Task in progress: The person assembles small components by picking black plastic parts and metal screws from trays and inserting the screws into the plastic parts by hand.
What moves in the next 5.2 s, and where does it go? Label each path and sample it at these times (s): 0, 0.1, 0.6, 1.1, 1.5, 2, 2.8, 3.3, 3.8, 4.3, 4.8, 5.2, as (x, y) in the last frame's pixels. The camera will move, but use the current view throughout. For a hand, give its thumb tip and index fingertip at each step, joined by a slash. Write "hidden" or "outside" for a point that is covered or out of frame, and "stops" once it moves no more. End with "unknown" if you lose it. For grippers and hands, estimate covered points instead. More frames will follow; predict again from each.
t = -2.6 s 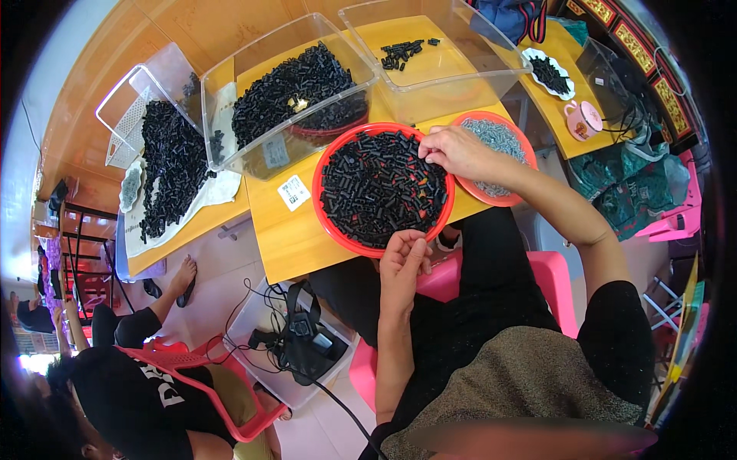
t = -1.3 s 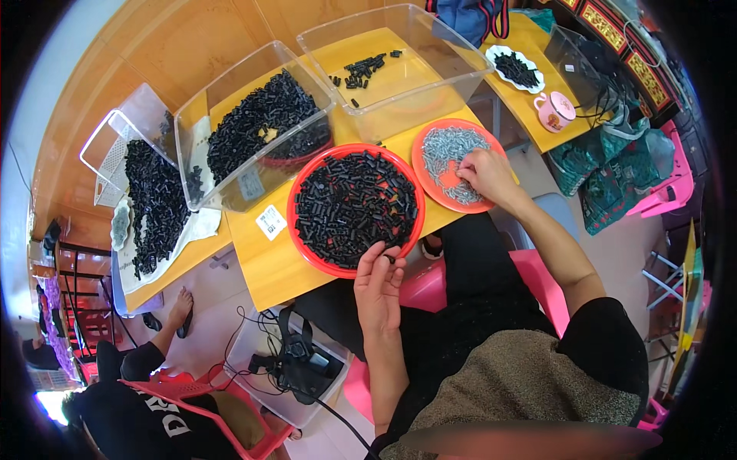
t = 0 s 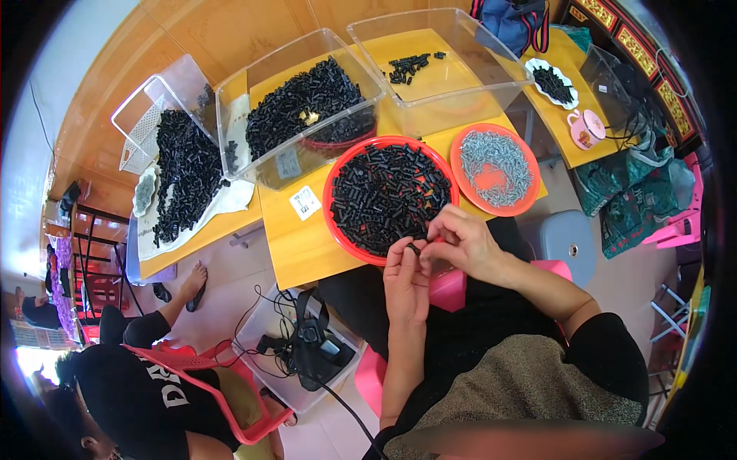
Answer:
small black plastic part: (413, 248) (402, 246) (389, 246) stops
left hand: (406, 249)/(406, 238) (393, 250)/(393, 237) (380, 249)/(380, 237) unknown
right hand: (430, 241)/(436, 233) (421, 231)/(422, 218) (413, 179)/(409, 171) (410, 188)/(404, 181) (435, 180)/(430, 178) (414, 170)/(407, 168) (416, 165)/(412, 164) (387, 185)/(392, 184) (387, 187)/(389, 187) (387, 193)/(393, 190) (409, 237)/(414, 233) (408, 245)/(411, 238)

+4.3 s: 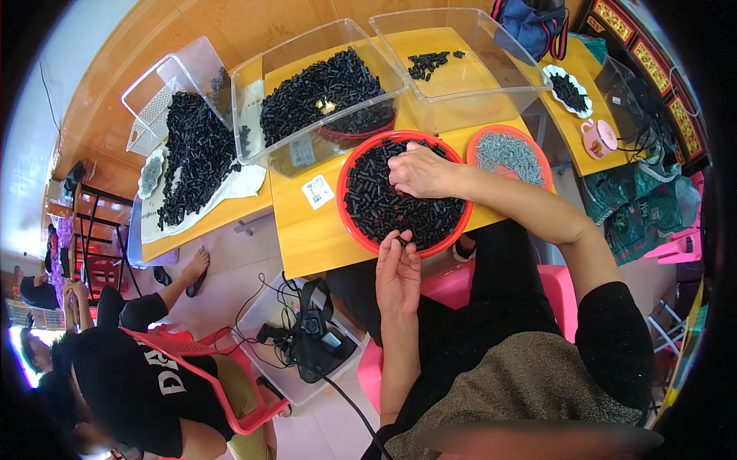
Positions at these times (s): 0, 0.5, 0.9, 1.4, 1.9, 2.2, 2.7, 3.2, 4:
small black plastic part: (402, 242) (403, 240) (404, 241) (403, 242) (407, 242) (410, 244) (420, 246) (443, 253) hidden
small black plastic insert: hidden (415, 236) (415, 242) (413, 244) (413, 244) (416, 248) (427, 251) hidden hidden
left hand: (391, 245)/(393, 232) (392, 244)/(392, 231) (392, 244)/(392, 231) (391, 245)/(390, 231) (396, 245)/(395, 232) (403, 249)/(401, 235) (415, 246)/(418, 232) (436, 250)/(450, 244) (437, 247)/(445, 242)
right hand: (400, 188)/(406, 185) (423, 232)/(428, 229) (422, 240)/(424, 234) (423, 250)/(428, 242) (423, 247)/(423, 252) (424, 249)/(424, 257) (436, 259)/(424, 236) (455, 267)/(448, 242) (473, 223)/(490, 206)

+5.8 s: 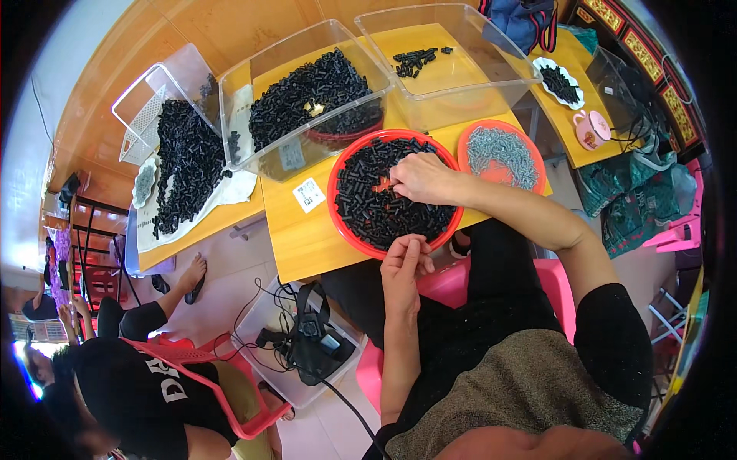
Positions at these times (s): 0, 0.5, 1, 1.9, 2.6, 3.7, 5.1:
left hand: (413, 240)/(422, 238) (414, 241)/(417, 230) (412, 241)/(417, 230) (407, 244)/(410, 232) (430, 244)/(437, 235) (421, 245)/(426, 237) (399, 248)/(400, 232)
right hand: (401, 188)/(405, 183) (447, 240)/(446, 232) (498, 169)/(498, 167) (432, 246)/(428, 231) (440, 240)/(418, 224) (436, 243)/(418, 240) (431, 252)/(423, 225)

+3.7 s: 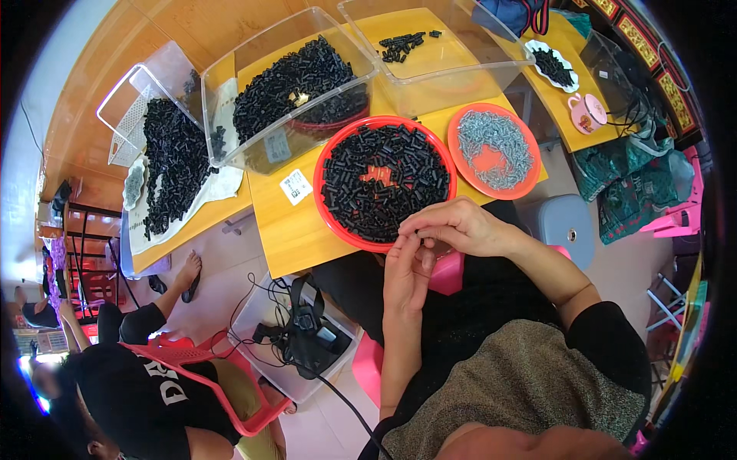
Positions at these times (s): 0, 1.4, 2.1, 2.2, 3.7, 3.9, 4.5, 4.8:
small black plastic part: hidden (402, 233) (405, 232) (405, 233) (410, 234) (407, 235) (351, 245) (407, 234)
left hand: (413, 235)/(418, 226) (390, 238)/(391, 221) (396, 237)/(394, 216) (396, 236)/(394, 216) (405, 238)/(400, 221) (402, 237)/(395, 222) (344, 248)/(340, 227) (396, 233)/(399, 221)
right hand: (428, 232)/(409, 229) (423, 242)/(414, 213) (424, 241)/(417, 206) (424, 241)/(417, 206) (428, 244)/(425, 209) (425, 245)/(425, 205) (365, 255)/(349, 233) (419, 250)/(404, 228)

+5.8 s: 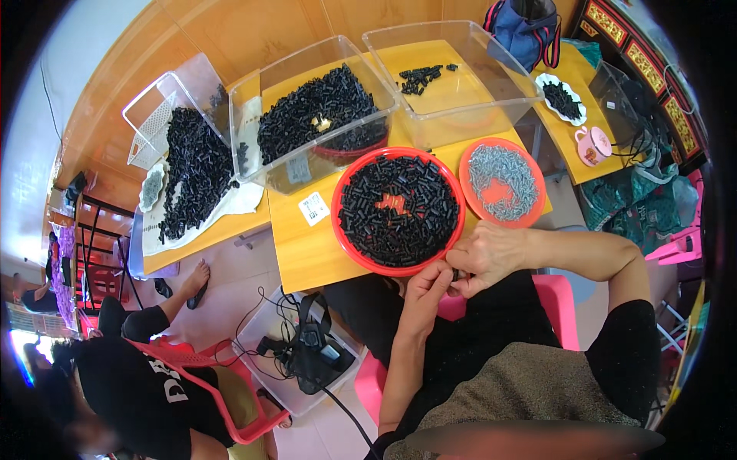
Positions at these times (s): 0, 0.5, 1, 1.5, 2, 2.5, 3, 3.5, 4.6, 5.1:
small black plastic part: (455, 274) (476, 163) (456, 66) stops
left hand: (449, 270)/(457, 272) (439, 261)/(456, 261) (425, 257)/(435, 253) (421, 257)/(428, 251) (421, 257)/(428, 251) (421, 257)/(429, 250) (418, 256)/(426, 251) (420, 255)/(427, 249) (405, 262)/(403, 247) (404, 262)/(401, 247)
right hand: (459, 284)/(467, 263) (474, 173)/(489, 163) (405, 178)/(405, 177) (425, 175)/(417, 177) (395, 190)/(391, 192) (405, 193)/(407, 190) (393, 178)/(396, 184) (387, 183)/(394, 182) (502, 186)/(504, 185) (496, 187)/(498, 185)

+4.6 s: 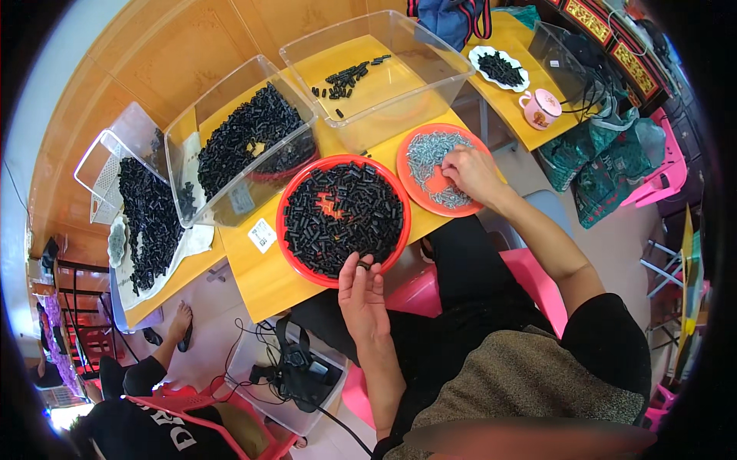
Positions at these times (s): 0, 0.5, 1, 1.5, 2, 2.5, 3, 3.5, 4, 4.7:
small black plastic part: (364, 264) (364, 265) (363, 267) (359, 269) (380, 267) (366, 262) (372, 269) stops
left hand: (359, 271)/(355, 256) (358, 271)/(353, 257) (359, 273)/(352, 259) (359, 273)/(354, 262) (368, 267)/(373, 255) (361, 268)/(368, 257) (361, 270)/(365, 256) (356, 274)/(354, 258) (359, 275)/(355, 260) (359, 270)/(359, 254)
right hand: (450, 171)/(451, 170) (443, 173)/(445, 171) (384, 276)/(386, 268) (374, 262)/(375, 252) (373, 253)/(342, 226) (376, 267)/(361, 252) (377, 263)/(364, 258) (384, 276)/(377, 272) (382, 276)/(375, 272) (384, 282)/(368, 262)

